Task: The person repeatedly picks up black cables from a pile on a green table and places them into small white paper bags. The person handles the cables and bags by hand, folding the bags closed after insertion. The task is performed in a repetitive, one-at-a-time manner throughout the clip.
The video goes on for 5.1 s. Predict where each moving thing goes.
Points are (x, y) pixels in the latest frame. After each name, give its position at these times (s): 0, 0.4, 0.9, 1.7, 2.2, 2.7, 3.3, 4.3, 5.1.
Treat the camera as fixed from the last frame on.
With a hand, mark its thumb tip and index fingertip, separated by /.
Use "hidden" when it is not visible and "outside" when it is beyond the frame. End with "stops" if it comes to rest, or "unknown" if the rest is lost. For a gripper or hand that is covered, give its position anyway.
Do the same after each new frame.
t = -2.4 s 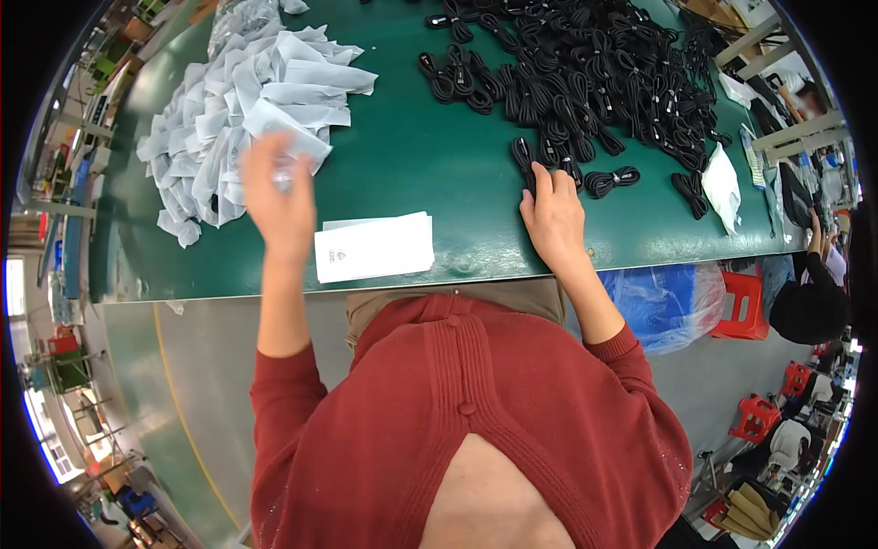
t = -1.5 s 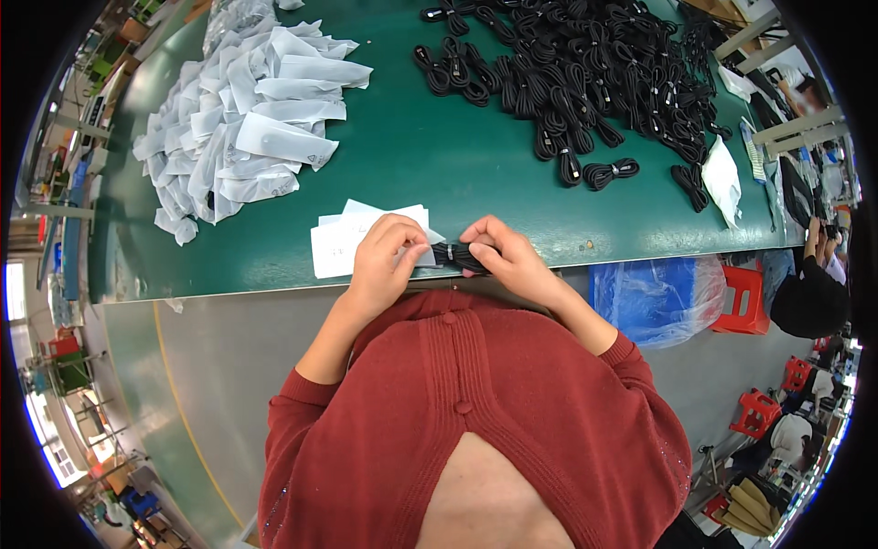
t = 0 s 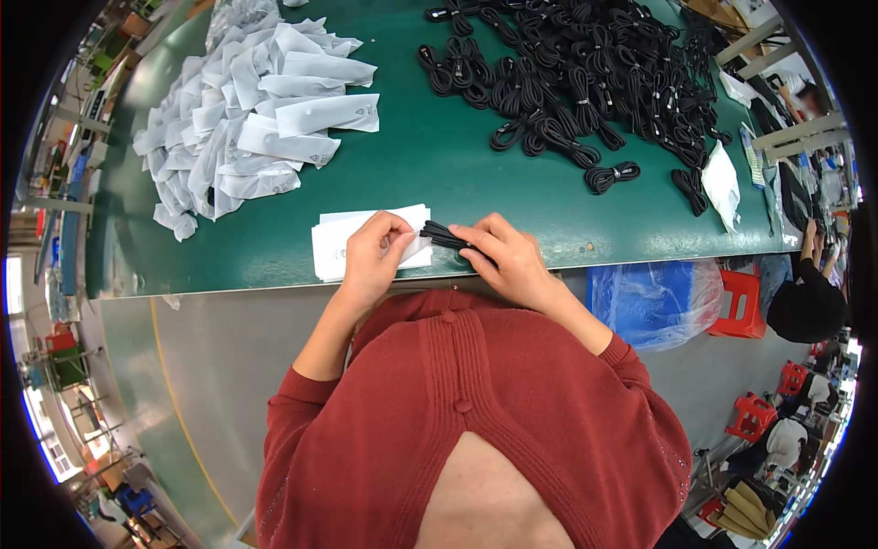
coiled black cable: (456, 240) (458, 252) (394, 147) hidden hidden hidden hidden hidden hidden
white paper bag: (373, 239) (387, 240) (388, 167) (289, 98) (290, 113) stops
coiled black cable: (512, 133) (512, 133) (512, 133) (509, 153) (467, 216) (458, 251) (443, 212) hidden hidden
white paper bag: hidden hidden (376, 242) (376, 242) (369, 243) (370, 243) (421, 223) (362, 96) (362, 96)
coiled black cable: (568, 144) (568, 144) (568, 144) (568, 144) (568, 144) (568, 144) (568, 144) (461, 235) (459, 258)
white paper bag: hidden hidden hidden hidden hidden hidden hidden (370, 244) (398, 252)
left hand: (408, 237)/(405, 235) (421, 245)/(417, 241) (358, 137)/(363, 140) (241, 72)/(244, 67) (419, 249)/(414, 239) (416, 241)/(413, 241) (419, 207)/(414, 205) (410, 239)/(406, 238) (413, 246)/(408, 241)
right hand: (468, 253)/(456, 228) (460, 240)/(454, 235) (473, 172)/(478, 133) (516, 178)/(520, 148) (473, 229)/(469, 195) (463, 260)/(455, 237) (456, 232)/(460, 195) (475, 249)/(469, 223) (458, 249)/(450, 240)

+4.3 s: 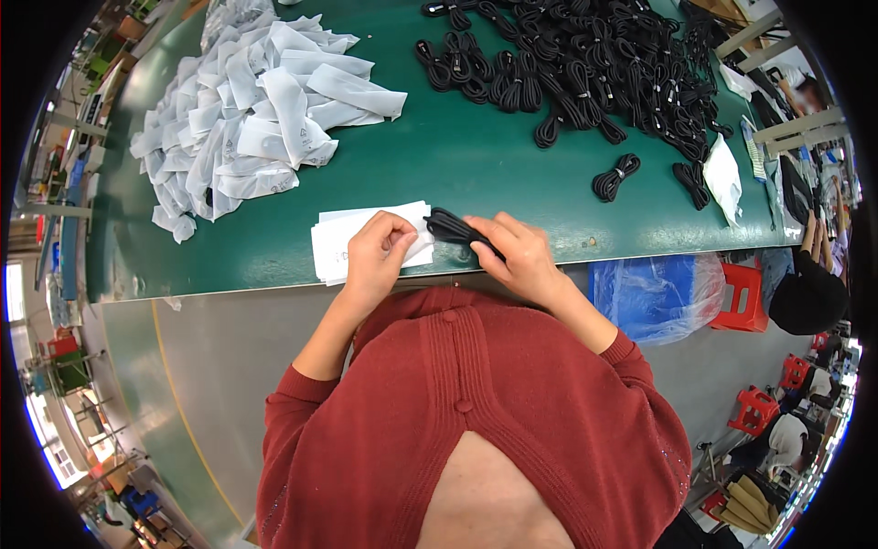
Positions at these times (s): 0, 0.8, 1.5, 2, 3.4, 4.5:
coiled black cable: (462, 232) (461, 254) hidden hidden hidden hidden
white paper bag: (370, 242) (398, 250) (331, 133) (354, 101) stops
coiled black cable: (616, 177) (616, 177) (616, 177) (561, 185) hidden hidden
white paper bag: hidden hidden (372, 243) (370, 244) (367, 175) (336, 105)
coiled black cable: (550, 128) (550, 128) (550, 128) (550, 128) (550, 128) (454, 247)
left hand: (411, 236)/(407, 235) (414, 243)/(409, 238) (280, 114)/(284, 98) (425, 244)/(420, 235) (325, 145)/(330, 144) (407, 236)/(403, 235)
right hand: (476, 245)/(470, 219) (459, 245)/(451, 236) (569, 157)/(588, 138) (572, 198)/(577, 183) (485, 172)/(487, 136) (493, 255)/(465, 239)

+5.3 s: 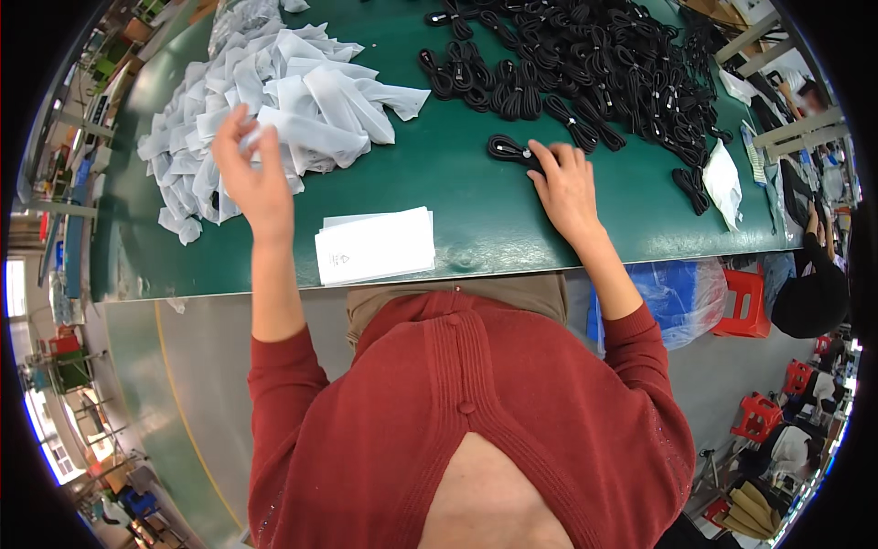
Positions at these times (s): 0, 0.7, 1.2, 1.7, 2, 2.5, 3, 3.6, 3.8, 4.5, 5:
white paper bag: (307, 135) (331, 147) stops
coiled black cable: (519, 152) (451, 236) (461, 250) (338, 79) (322, 94) hidden hidden hidden hidden hidden hidden
white paper bag: (376, 247) (371, 249) (393, 243) (335, 145) (352, 113) (305, 82) (331, 72) stops
coiled black cable: hidden hidden hidden hidden hidden (487, 120) (472, 190) (449, 248) (462, 246) (371, 109) (375, 123)
white paper bag: hidden hidden hidden (372, 248) (372, 248) (372, 248) (369, 250) (371, 249) (387, 247) (359, 160) (376, 150)
left hand: (266, 122)/(255, 107) (409, 248)/(406, 244) (423, 251)/(421, 246) (320, 100)/(324, 97) (300, 79)/(316, 73) (257, 71)/(254, 66) (419, 252)/(417, 244) (411, 246)/(408, 243) (422, 253)/(419, 250) (346, 134)/(347, 136) (350, 108)/(362, 107)
right hand: (536, 172)/(538, 140) (483, 250)/(467, 226) (463, 241)/(455, 233) (433, 91)/(439, 66) (445, 114)/(448, 86) (506, 139)/(501, 117) (493, 195)/(486, 183) (472, 252)/(465, 237) (478, 218)/(473, 228) (520, 152)/(532, 126) (536, 158)/(537, 143)

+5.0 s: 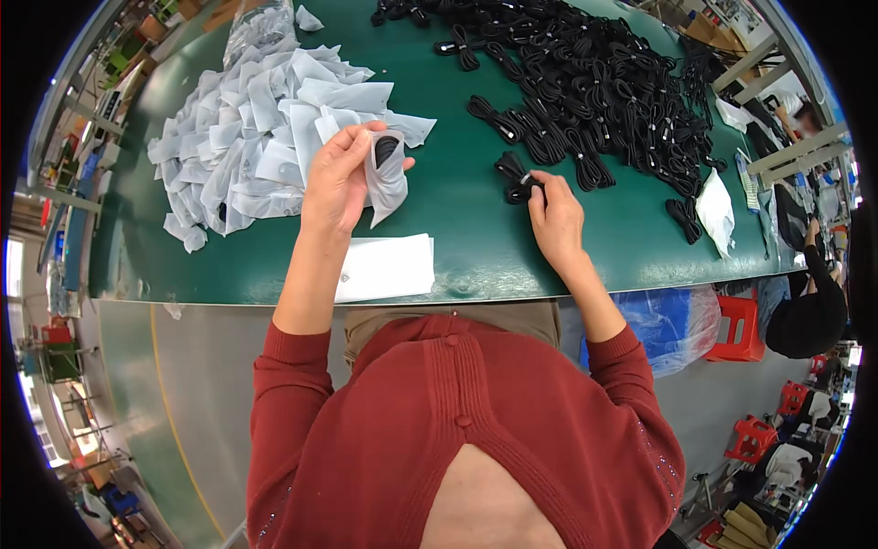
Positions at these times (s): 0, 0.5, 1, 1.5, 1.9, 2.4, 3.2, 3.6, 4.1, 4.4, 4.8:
white paper bag: (386, 176) (403, 159) (376, 108) (346, 110) (346, 110) (346, 110) (346, 110) (346, 110) (346, 110) (346, 110) hidden
coiled black cable: (517, 173) (506, 168) (452, 109) (475, 228) (451, 263) (466, 280) hidden hidden hidden hidden hidden
white paper bag: (384, 268) (384, 268) (384, 268) (376, 269) (375, 268) (399, 264) (351, 169) stops
coiled black cable: (521, 192) (542, 193) (542, 193) (542, 193) (542, 193) (542, 193) (508, 212) (466, 264) (469, 277) hidden hidden
white paper bag: hidden hidden hidden hidden hidden hidden (377, 268) (375, 269) (397, 271) (417, 223) (361, 141)
left hand: (363, 133)/(375, 133) (390, 111)/(402, 115) (326, 74)/(334, 70) (422, 278)/(417, 266) (411, 266)/(407, 264) (425, 281)/(425, 278) (414, 269)/(412, 252) (416, 267)/(411, 266) (430, 282)/(429, 277) (399, 210)/(396, 205) (381, 218)/(381, 204)
right hand: (536, 189)/(537, 174) (485, 192)/(501, 168) (431, 140)/(454, 106) (475, 245)/(482, 212) (473, 279)/(456, 250) (457, 279)/(451, 262) (522, 220)/(518, 202) (470, 274)/(465, 249) (463, 257)/(452, 265) (454, 238)/(455, 196) (502, 143)/(508, 128)

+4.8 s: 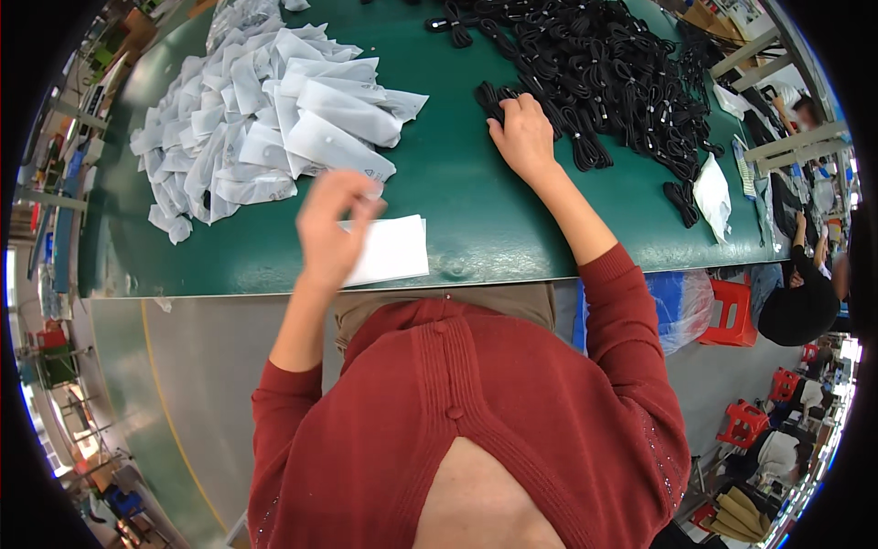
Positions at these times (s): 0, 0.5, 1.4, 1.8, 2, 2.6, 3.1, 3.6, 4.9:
coiled black cable: (494, 104) (467, 229) (452, 252) (438, 241) (446, 233) (446, 243) (456, 242) hidden hidden
white paper bag: (379, 251) (367, 258) (370, 255) (341, 249) (345, 249) (372, 250) (387, 229) (412, 187) (345, 158)
coiled black cable: hidden (529, 114) (529, 114) (529, 114) (529, 114) (529, 114) (529, 114) (529, 114) (461, 247)
white paper bag: hidden hidden hidden hidden hidden hidden hidden (389, 252) (368, 253)
left hand: (370, 200)/(370, 186) (406, 252)/(402, 251) (416, 252)/(411, 248) (390, 248)/(385, 240) (384, 262)/(382, 249) (391, 243)/(388, 242) (413, 250)/(413, 247) (389, 165)/(390, 164) (409, 243)/(407, 241)
right hand: (495, 121)/(502, 106) (479, 242)/(486, 225) (454, 244)/(448, 236) (450, 241)/(448, 225) (455, 240)/(459, 224) (459, 250)/(462, 234) (456, 234)/(451, 239) (442, 206)/(447, 167) (477, 255)/(479, 242)

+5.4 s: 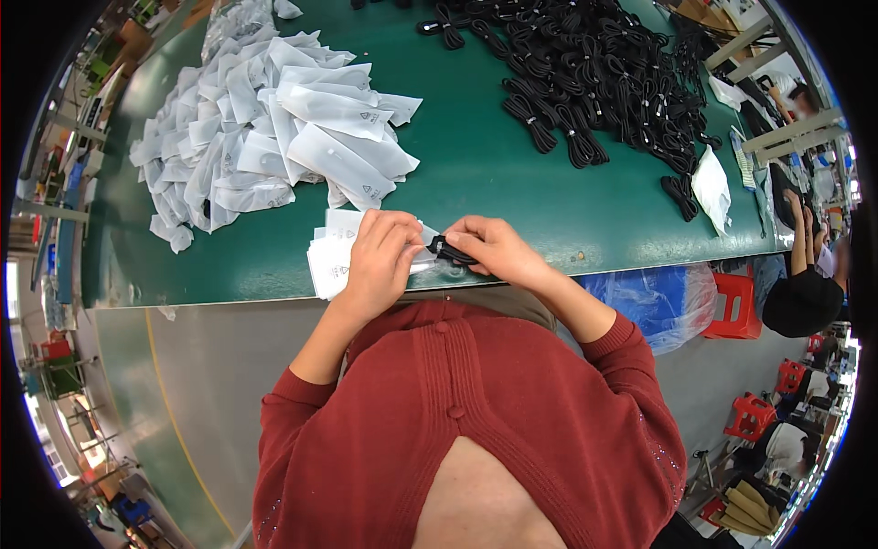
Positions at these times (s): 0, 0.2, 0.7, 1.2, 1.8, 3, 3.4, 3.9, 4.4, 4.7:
coiled black cable: (456, 251) (436, 230) hidden hidden hidden hidden hidden hidden hidden hidden
white paper bag: (384, 240) (405, 237) (339, 148) (283, 129) (283, 129) (283, 129) hidden hidden hidden hidden
coiled black cable: (530, 124) (530, 124) (522, 130) (493, 173) (446, 236) (418, 213) hidden hidden hidden hidden
white paper bag: hidden hidden (372, 258) (372, 258) (366, 258) (399, 227) (293, 122) (295, 132) stops
coiled black cable: hidden hidden hidden (581, 141) (581, 141) (581, 141) (571, 143) (454, 225) (442, 247) (456, 261)
left hand: (414, 246)/(414, 242) (405, 218)/(400, 215) (309, 97)/(323, 89) (351, 164)/(350, 158) (405, 246)/(402, 245) (385, 205)/(382, 205) (303, 146)/(296, 130) (413, 254)/(408, 252) (402, 244)/(398, 241) (415, 259)/(414, 255)
right hand: (447, 234)/(443, 247) (437, 241)/(430, 212) (522, 151)/(532, 130) (501, 186)/(498, 164) (473, 253)/(458, 225) (448, 234)/(459, 197) (563, 161)/(578, 158) (474, 233)/(469, 219) (470, 259)/(459, 241) (462, 254)/(458, 239)

